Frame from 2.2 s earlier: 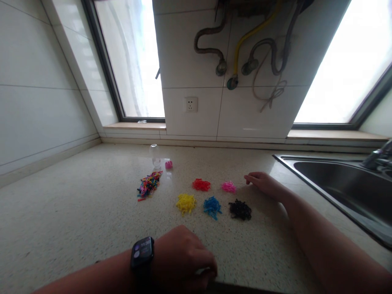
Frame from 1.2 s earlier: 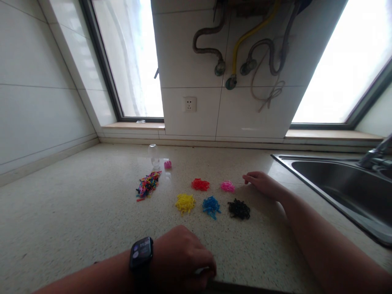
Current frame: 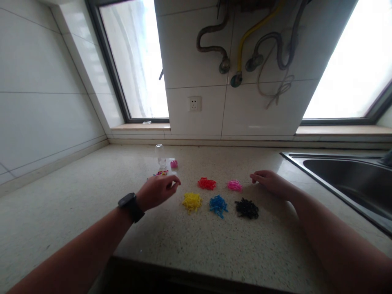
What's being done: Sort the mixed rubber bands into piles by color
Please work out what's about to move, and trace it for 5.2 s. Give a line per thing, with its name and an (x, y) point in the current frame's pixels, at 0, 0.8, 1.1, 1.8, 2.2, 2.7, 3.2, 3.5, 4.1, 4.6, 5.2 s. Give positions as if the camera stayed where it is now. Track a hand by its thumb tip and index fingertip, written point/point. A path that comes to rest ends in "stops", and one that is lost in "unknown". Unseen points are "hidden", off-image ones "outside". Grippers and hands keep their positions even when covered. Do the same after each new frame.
blue rubber band: hidden hidden (154, 174) (190, 183) (195, 189) (200, 196) (220, 200) (220, 201) hidden hidden hidden
left hand: (177, 185)/(178, 186) (158, 179)/(160, 178) (161, 177)/(160, 178) (192, 182)/(192, 181) (197, 188)/(196, 188) (202, 195)/(202, 194) (211, 216)/(226, 201) (209, 221)/(224, 204) (219, 266)/(235, 260) (220, 277)/(232, 275) (221, 280)/(231, 274)
right hand: (249, 175)/(253, 184) (248, 175)/(253, 184) (248, 175)/(253, 183) (247, 176)/(252, 184) (247, 176)/(252, 184) (247, 177)/(252, 185) (247, 178)/(252, 186) (247, 178)/(252, 186) (247, 178)/(252, 186) (242, 176)/(242, 180) (170, 184)/(165, 181)

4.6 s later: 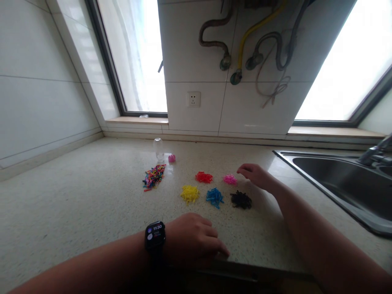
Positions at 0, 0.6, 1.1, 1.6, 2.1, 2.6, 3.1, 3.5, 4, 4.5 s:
black rubber band: hidden hidden hidden (161, 172) (185, 168) (237, 173) (239, 183) (242, 193) hidden hidden
left hand: (216, 259)/(227, 257) (217, 261)/(226, 256) (216, 262)/(225, 255) (216, 261)/(226, 256) (215, 262)/(226, 255) (214, 259)/(225, 257) (214, 257)/(227, 256) (213, 256)/(226, 257) (212, 256)/(227, 256) (200, 223)/(210, 223)
right hand: (237, 170)/(237, 174) (168, 177)/(164, 174) (162, 175)/(161, 175) (164, 177)/(164, 177) (186, 169)/(184, 170) (239, 173)/(235, 174) (242, 182)/(239, 184) (245, 194)/(244, 196) (243, 186)/(246, 192) (239, 179)/(245, 186)

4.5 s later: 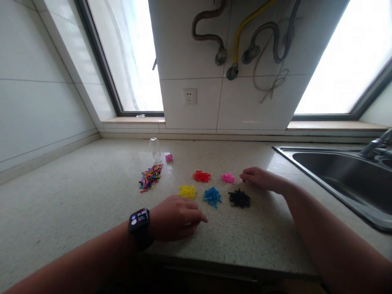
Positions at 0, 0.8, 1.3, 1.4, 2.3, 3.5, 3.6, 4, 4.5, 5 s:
black rubber band: hidden hidden (157, 165) (156, 163) (187, 176) (222, 183) (231, 181) (238, 190) hidden hidden
left hand: (196, 224)/(207, 224) (158, 179)/(160, 178) (160, 165)/(158, 167) (159, 163)/(157, 164) (184, 179)/(181, 176) (200, 202)/(197, 202) (199, 205)/(197, 203) (195, 207)/(196, 207) (194, 209)/(197, 208) (185, 198)/(189, 197)
right hand: (238, 177)/(244, 184) (237, 177)/(244, 184) (237, 177)/(243, 184) (238, 177)/(243, 184) (236, 176)/(238, 181) (226, 185)/(228, 187) (233, 181)/(235, 184) (239, 192)/(240, 193) (236, 181)/(239, 185) (235, 181)/(239, 185)

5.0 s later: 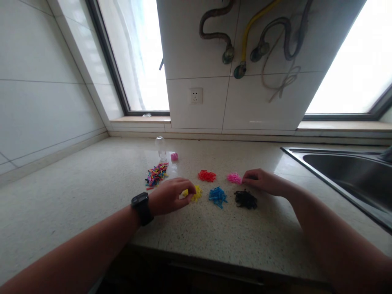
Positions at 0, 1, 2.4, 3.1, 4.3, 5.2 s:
yellow rubber band: hidden hidden hidden (158, 161) (160, 164) (175, 161)
left hand: (190, 197)/(194, 196) (159, 170)/(155, 171) (159, 164)/(158, 166) (160, 160)/(158, 162) (160, 162)/(161, 163) (174, 163)/(171, 161)

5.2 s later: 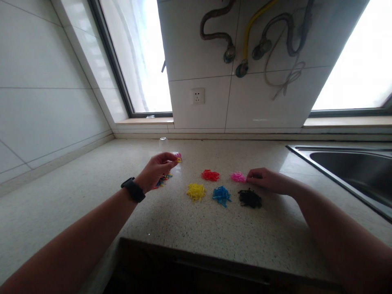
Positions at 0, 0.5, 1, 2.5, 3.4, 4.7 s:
yellow rubber band: (179, 161) (189, 176) (196, 188) hidden hidden hidden
left hand: (178, 163)/(175, 161) (188, 174)/(187, 173) (193, 189)/(197, 188) (198, 210)/(194, 212) (200, 222)/(192, 224) (200, 221)/(192, 224)
right hand: (246, 180)/(248, 185) (246, 181)/(248, 184) (246, 181)/(248, 184) (246, 173)/(247, 177) (164, 170)/(168, 169) (165, 167)/(168, 167)

